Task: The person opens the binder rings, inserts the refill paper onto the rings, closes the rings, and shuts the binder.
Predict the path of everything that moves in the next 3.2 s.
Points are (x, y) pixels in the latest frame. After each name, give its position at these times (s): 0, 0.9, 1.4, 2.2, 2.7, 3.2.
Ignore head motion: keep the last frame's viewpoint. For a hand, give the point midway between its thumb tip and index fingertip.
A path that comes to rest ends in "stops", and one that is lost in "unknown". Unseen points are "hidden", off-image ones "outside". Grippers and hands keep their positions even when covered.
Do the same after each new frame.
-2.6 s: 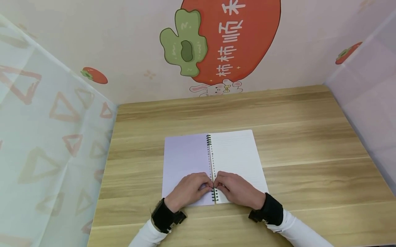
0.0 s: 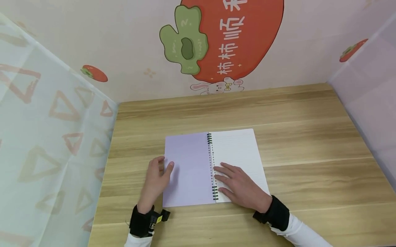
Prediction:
purple ring binder notebook: (213, 167) (212, 162) (213, 161) (233, 158) (237, 155) (239, 154)
left hand: (164, 161) (163, 185) (164, 191) (217, 192) (243, 191) (251, 189)
right hand: (215, 184) (214, 179) (218, 171) (243, 138) (246, 124) (249, 130)

